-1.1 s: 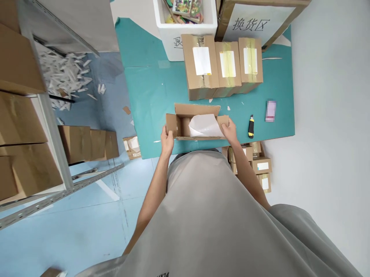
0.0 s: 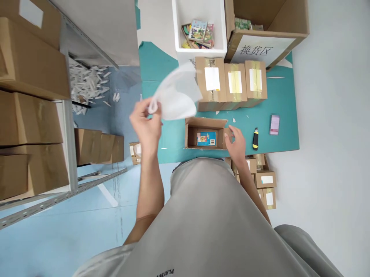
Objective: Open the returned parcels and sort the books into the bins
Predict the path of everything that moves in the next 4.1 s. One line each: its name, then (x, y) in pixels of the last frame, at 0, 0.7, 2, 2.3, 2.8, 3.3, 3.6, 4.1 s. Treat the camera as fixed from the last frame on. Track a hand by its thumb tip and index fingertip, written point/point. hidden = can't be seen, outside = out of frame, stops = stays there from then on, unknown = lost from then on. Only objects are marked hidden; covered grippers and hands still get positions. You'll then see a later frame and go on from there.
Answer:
brown cardboard box with clear tape: (206, 134) (206, 134) (205, 138) (207, 136) (214, 138) stops
white packing sheet: (176, 94) (124, 131) hidden hidden hidden hidden hidden hidden
book with blue back and yellow cartoon front: (206, 138) (206, 138) (203, 141) (205, 140) (218, 131) (228, 122) (227, 121) (225, 119)
peach-pink book with waterfall picture: hidden hidden hidden hidden (216, 123) (215, 114) (208, 117) (207, 103)
left hand: (159, 105)/(159, 100) (127, 143)/(109, 140) (192, 141)/(195, 134) (194, 139)/(193, 128) (205, 132)/(204, 129) (202, 121)/(200, 119) (202, 124)/(198, 123) (202, 110)/(200, 108)
right hand: (226, 133)/(226, 125) (212, 141)/(210, 135) (204, 144)/(202, 138) (211, 141)/(209, 139) (221, 132)/(221, 136) (230, 123)/(230, 127) (230, 122)/(228, 125) (228, 120)/(227, 123)

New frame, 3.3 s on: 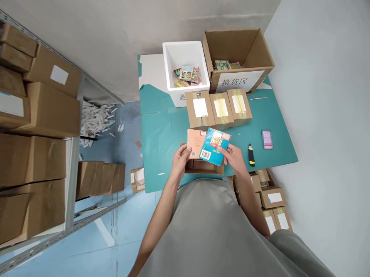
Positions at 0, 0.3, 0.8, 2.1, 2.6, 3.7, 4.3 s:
book with blue back and yellow cartoon front: (214, 146) (213, 146) (210, 144) (197, 142) (207, 142) (201, 144) (200, 148)
peach-pink book with waterfall picture: (195, 144) (194, 145) (195, 131) (193, 128) stops
left hand: (192, 147)/(191, 144) (194, 149)/(192, 147) (194, 135)/(192, 133) (193, 149)/(192, 145) (205, 152)/(200, 143) (192, 147)/(189, 141) (190, 149)/(189, 150)
right hand: (216, 147)/(218, 150) (215, 146)/(216, 148) (212, 145)/(214, 147) (203, 146)/(203, 135) (211, 143)/(207, 138) (210, 144)/(205, 139) (209, 147)/(205, 144)

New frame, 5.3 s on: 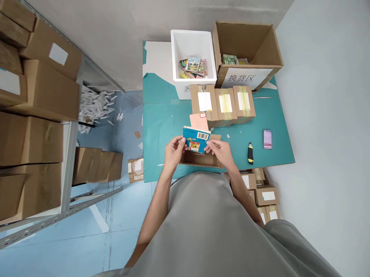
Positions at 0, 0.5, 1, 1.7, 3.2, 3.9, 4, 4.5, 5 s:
book with blue back and yellow cartoon front: (196, 141) (210, 138) (216, 133) (196, 46) hidden hidden hidden hidden hidden
peach-pink book with waterfall picture: (199, 122) (199, 122) (199, 122) (199, 122) (195, 127) (198, 137) (194, 135) (205, 135) (193, 134)
left hand: (186, 137)/(186, 139) (223, 151)/(220, 140) (224, 149)/(220, 138) (195, 68)/(184, 63) (196, 138)/(194, 135) (189, 142)/(188, 140) (188, 141)/(187, 139) (198, 145)/(193, 136) (192, 142)/(190, 137)
right hand: (207, 140)/(204, 147) (200, 145)/(198, 140) (209, 141)/(207, 133) (212, 64)/(212, 59) (196, 138)/(196, 130) (207, 136)/(205, 130) (207, 135)/(206, 127) (207, 135)/(204, 135) (205, 136)/(205, 129)

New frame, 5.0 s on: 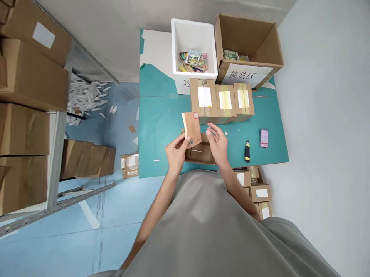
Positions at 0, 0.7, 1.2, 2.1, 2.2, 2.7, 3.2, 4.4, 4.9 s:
brown cardboard box with clear tape: (199, 152) (199, 152) (199, 152) (199, 152) (199, 152) (199, 152) (199, 148) (192, 147) (192, 152)
peach-pink book with waterfall picture: (192, 129) (197, 135) (196, 135) (195, 137) (195, 143) (198, 61) stops
left hand: (192, 137)/(189, 132) (192, 139)/(188, 131) (190, 139)/(185, 135) (188, 140)/(186, 136) (191, 146)/(187, 139) (176, 79)/(164, 64) (181, 155)/(179, 153) (181, 163)/(174, 155) unknown
right hand: (205, 131)/(204, 124) (205, 137)/(203, 131) (207, 136)/(204, 132) (205, 142)/(203, 136) (203, 148)/(204, 137) (223, 80)/(224, 68) (218, 154)/(217, 153) (205, 161)/(211, 152) (203, 159)/(213, 148)

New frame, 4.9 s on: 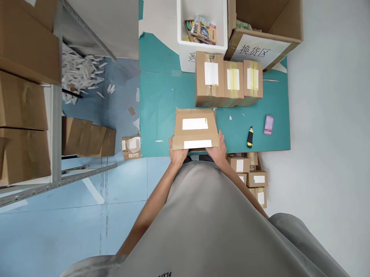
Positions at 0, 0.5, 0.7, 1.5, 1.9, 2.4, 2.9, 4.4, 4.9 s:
brown cardboard box with clear tape: (195, 131) (190, 133) (201, 133) (221, 121) (225, 120) (239, 199) (226, 271) outside hidden
right hand: (206, 140)/(216, 130) (207, 150)/(208, 134) (219, 142)/(216, 134) (259, 128)/(252, 125) (258, 140)/(251, 131) (224, 213)/(221, 208) (207, 261)/(206, 257) (226, 242)/(225, 236) (233, 171)/(231, 168)

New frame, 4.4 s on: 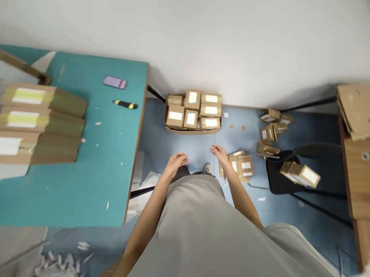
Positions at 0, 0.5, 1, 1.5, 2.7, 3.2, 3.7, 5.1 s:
cardboard parcel with yellow tape and white label: (42, 99) (42, 99) (42, 99) (45, 100) (92, 162) (98, 159) (94, 161) (87, 164)
left hand: (189, 155)/(184, 156) (91, 164)/(96, 168) (49, 170)/(59, 174) (35, 148)/(56, 153) (70, 191)/(67, 189) (102, 185)/(94, 185) (101, 179)/(97, 177) (81, 187)/(88, 186)
right hand: (211, 148)/(211, 146) (114, 139)/(123, 137) (46, 130)/(58, 126) (44, 114)/(48, 92) (107, 156)/(82, 150) (110, 150)/(102, 136) (103, 149)/(109, 143) (84, 144)/(98, 144)

